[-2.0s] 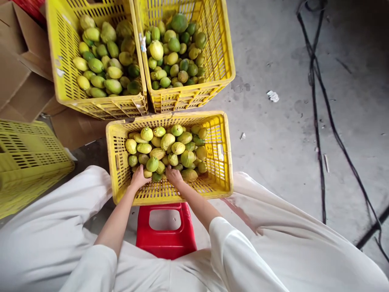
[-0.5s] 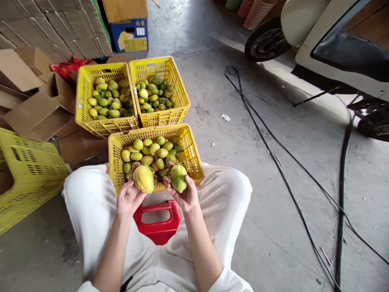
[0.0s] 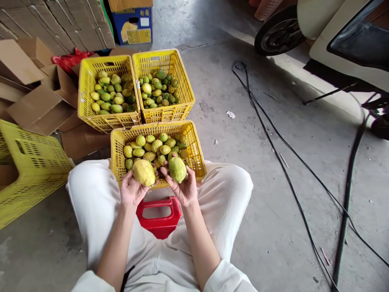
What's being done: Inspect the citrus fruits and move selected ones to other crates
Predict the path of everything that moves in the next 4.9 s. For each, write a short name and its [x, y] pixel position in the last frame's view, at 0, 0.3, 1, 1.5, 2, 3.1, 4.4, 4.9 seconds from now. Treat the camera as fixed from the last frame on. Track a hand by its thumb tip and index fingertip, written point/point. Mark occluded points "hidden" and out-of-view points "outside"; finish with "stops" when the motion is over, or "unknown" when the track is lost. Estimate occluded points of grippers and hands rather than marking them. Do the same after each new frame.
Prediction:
large yellow lemon: [143, 172] [145, 179] [144, 176] [146, 182] [145, 175] [147, 174] [138, 177] [151, 174]
left hand: [135, 170]/[143, 159] [139, 177]/[148, 162] [139, 174]/[144, 160] [140, 183]/[145, 163] [133, 169]/[137, 157] [136, 168]/[141, 159] [129, 171]/[141, 163] [140, 171]/[146, 161]
right hand: [184, 165]/[174, 157] [177, 169]/[176, 159] [185, 167]/[177, 156] [183, 172]/[174, 160] [183, 173]/[178, 161] [179, 169]/[175, 156] [179, 168]/[176, 156] [182, 165]/[177, 156]

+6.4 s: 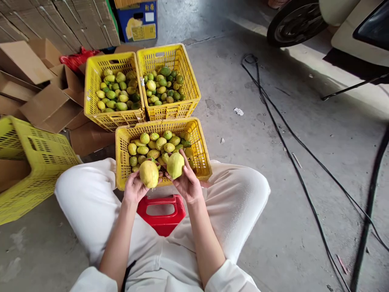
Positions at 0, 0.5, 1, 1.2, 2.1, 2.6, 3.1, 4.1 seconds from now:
large yellow lemon: [149, 174] [144, 174] [143, 180] [147, 180] [157, 184] [151, 182] [147, 183] [142, 171]
light green lemon: [175, 165] [182, 167] [185, 169] [184, 166] [183, 166] [175, 167] [177, 173] [169, 166]
left hand: [140, 169]/[145, 159] [134, 170]/[144, 162] [136, 171]/[146, 167] [140, 175]/[149, 168] [148, 179]/[156, 171] [142, 177]/[149, 169] [141, 175]/[150, 172] [140, 179]/[138, 160]
right hand: [183, 166]/[180, 151] [192, 160]/[182, 154] [189, 164]/[184, 157] [192, 164]/[184, 155] [188, 164]/[184, 152] [185, 163]/[177, 154] [180, 172]/[176, 160] [181, 171]/[177, 155]

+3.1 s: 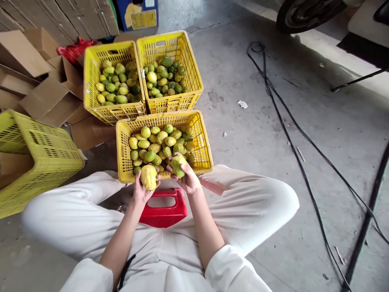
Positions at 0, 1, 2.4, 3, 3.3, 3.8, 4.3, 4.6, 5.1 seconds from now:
large yellow lemon: [149, 177] [143, 166] [113, 77] [106, 79] stops
light green lemon: [178, 165] [171, 159] [179, 150] stops
left hand: [142, 168]/[151, 165] [142, 170]/[139, 153] [84, 78]/[65, 62] [152, 171]/[150, 172] [152, 172]/[152, 175] [144, 157]/[141, 155] [146, 164]/[142, 152] [147, 163]/[144, 151] [147, 164]/[146, 152]
right hand: [181, 164]/[177, 153] [182, 163]/[178, 147] [170, 175]/[170, 175] [167, 182]/[168, 174] stops

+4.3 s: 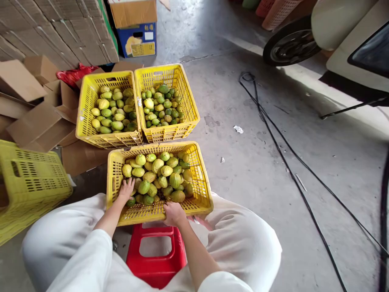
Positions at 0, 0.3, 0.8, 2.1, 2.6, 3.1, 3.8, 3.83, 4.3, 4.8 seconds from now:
large bumpy green citrus with a pale patch: hidden hidden hidden [118, 195] [129, 196] [133, 204] stops
small green citrus with a brownish patch: hidden hidden hidden [185, 197] [175, 184] [178, 195] [184, 197] [184, 196] [179, 199] [174, 206]
left hand: [140, 195]/[136, 179] [140, 193]/[138, 178] [140, 194]/[141, 179] [106, 195]/[120, 174] [118, 188]/[133, 174] [121, 192]/[137, 187] [121, 193]/[137, 184] [120, 193]/[136, 185] [119, 197]/[134, 183] [121, 199]/[136, 185]
right hand: [162, 218]/[164, 212] [162, 219]/[164, 211] [162, 219]/[165, 211] [192, 191]/[183, 184] [188, 187]/[179, 173] [186, 194]/[173, 179] [194, 194]/[179, 179] [193, 193]/[179, 179] [182, 191]/[177, 187] [176, 202]/[167, 192]

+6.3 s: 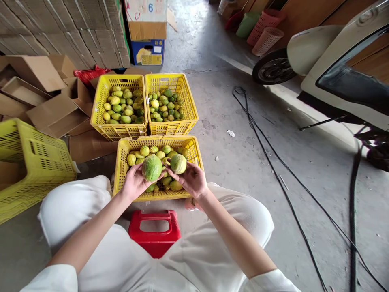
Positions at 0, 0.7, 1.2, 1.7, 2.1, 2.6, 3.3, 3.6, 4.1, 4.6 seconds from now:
large bumpy green citrus with a pale patch: [152, 168] [152, 179] [148, 201] [140, 205] [143, 202] [143, 214] [143, 212] stops
small green citrus with a brownish patch: [178, 164] [183, 175] [180, 191] [180, 206] [178, 205] [176, 217] [173, 210] [174, 217] [171, 213] [172, 212]
left hand: [143, 163]/[152, 157] [146, 175]/[149, 162] [139, 194]/[147, 182] [134, 201]/[140, 191] [132, 204]/[139, 189] [133, 215]/[139, 198] [132, 209]/[141, 198] [128, 209]/[141, 201] [129, 208]/[140, 199] [131, 207]/[140, 200]
right hand: [185, 161]/[176, 156] [191, 171]/[184, 163] [189, 187]/[182, 179] [186, 205]/[183, 197] [185, 204]/[179, 195] [186, 216]/[185, 199] [182, 206]/[176, 194] [178, 213]/[173, 204] [181, 212]/[173, 200] [185, 209]/[176, 198]

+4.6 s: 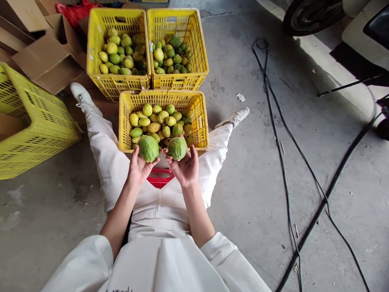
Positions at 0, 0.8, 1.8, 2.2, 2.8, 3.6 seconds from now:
large bumpy green citrus with a pale patch: [148, 148] [144, 150] [148, 152] [148, 153] [150, 154] [148, 163]
small green citrus with a brownish patch: [177, 148] [178, 148] [172, 149] [177, 148] [175, 151] [166, 164]
left hand: [138, 143]/[147, 139] [136, 146]/[146, 137] [136, 145]/[147, 140] [139, 146]/[148, 140] [148, 150]/[148, 144] [147, 154]/[148, 155]
right hand: [190, 144]/[182, 135] [187, 148]/[182, 136] [179, 150]/[176, 140] [182, 145]/[178, 138] [178, 150]/[177, 141] [162, 153]/[166, 154]

